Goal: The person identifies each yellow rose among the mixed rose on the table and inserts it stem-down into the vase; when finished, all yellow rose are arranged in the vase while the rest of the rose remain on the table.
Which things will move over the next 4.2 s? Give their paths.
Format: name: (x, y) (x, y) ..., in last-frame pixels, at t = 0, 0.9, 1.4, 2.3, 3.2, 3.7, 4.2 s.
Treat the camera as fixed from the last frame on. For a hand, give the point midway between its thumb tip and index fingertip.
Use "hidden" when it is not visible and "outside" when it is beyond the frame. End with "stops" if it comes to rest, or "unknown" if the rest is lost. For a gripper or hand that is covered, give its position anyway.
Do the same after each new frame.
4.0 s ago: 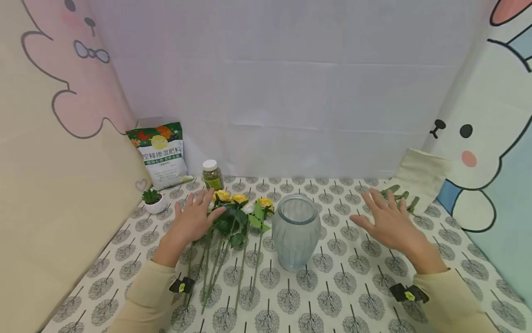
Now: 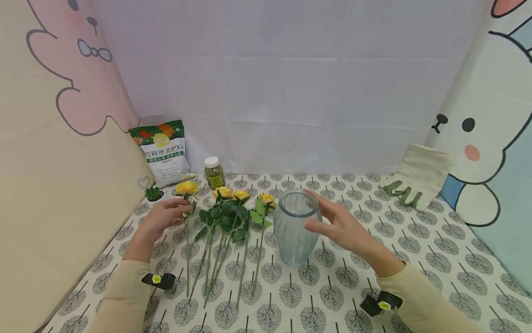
yellow rose: (186, 189) (175, 165) (159, 149) (189, 145) (245, 158) (251, 163) (267, 170)
left hand: (188, 204) (190, 182) (181, 167) (210, 158) (257, 175) (263, 179) (274, 186)

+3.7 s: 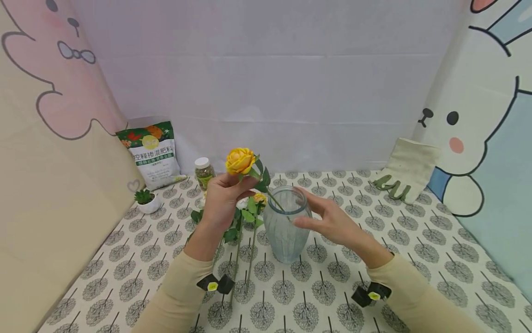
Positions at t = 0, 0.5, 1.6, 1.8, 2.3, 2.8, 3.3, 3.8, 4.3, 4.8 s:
yellow rose: (240, 162) (256, 168) (263, 167) (264, 167) stops
yellow rose: (258, 197) (258, 197) (258, 197) (258, 197) (258, 197) (258, 197) (258, 197) (258, 197) (264, 189) (246, 168)
left hand: (252, 178) (264, 184) (269, 187) (267, 188) (249, 177) (255, 193) (255, 205) (260, 213) (253, 202) (245, 187)

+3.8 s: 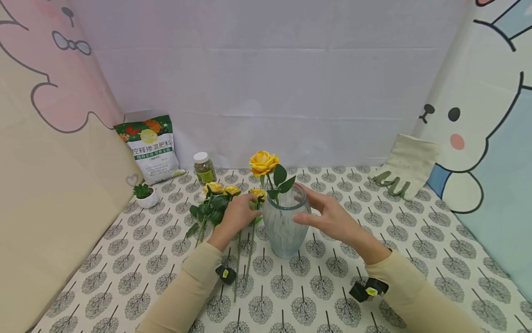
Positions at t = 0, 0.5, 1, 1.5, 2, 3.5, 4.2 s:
yellow rose: (257, 193) (263, 185) (246, 164) (228, 154) (223, 150) (120, 123) (173, 130)
left hand: (259, 208) (252, 198) (244, 183) (237, 172) (231, 166) (152, 136) (195, 149)

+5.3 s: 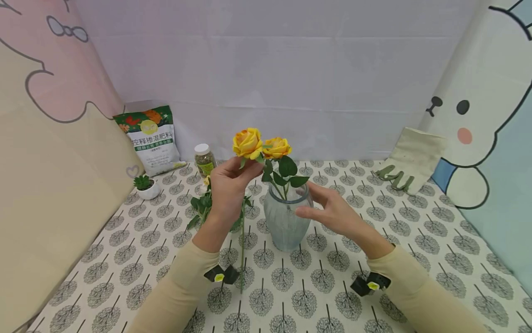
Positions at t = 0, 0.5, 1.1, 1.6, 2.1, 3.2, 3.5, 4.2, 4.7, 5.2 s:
yellow rose: (248, 143) (263, 153) (268, 154) stops
yellow rose: (233, 184) (233, 184) (233, 184) (233, 184) (233, 184) (234, 185) (234, 185) (229, 171) (216, 150) (201, 132)
left hand: (258, 159) (270, 167) (274, 172) (270, 175) (230, 165) (231, 195) (231, 196) (224, 180) (215, 162) (207, 148)

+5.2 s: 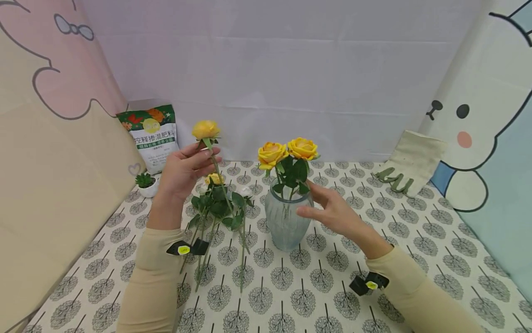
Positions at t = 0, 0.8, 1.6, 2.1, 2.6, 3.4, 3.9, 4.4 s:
yellow rose: (205, 130) (154, 112) (161, 121) (184, 124) (213, 129) (244, 141) (265, 152) (267, 150)
left hand: (210, 147) (171, 130) (188, 138) (208, 141) (229, 148) (256, 159) (272, 168) (274, 171)

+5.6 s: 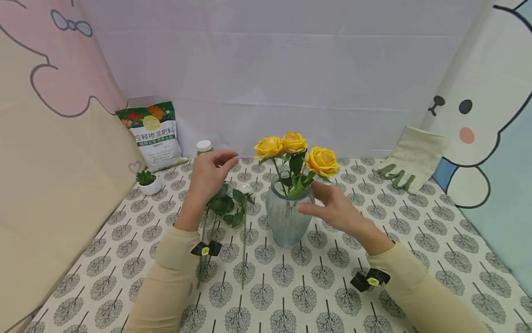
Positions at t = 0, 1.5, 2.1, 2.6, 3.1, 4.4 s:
yellow rose: hidden (216, 171) (203, 144) (190, 124) (146, 107) (187, 135)
left hand: (237, 158) (209, 182) (202, 158) (195, 142) (163, 126) (207, 142)

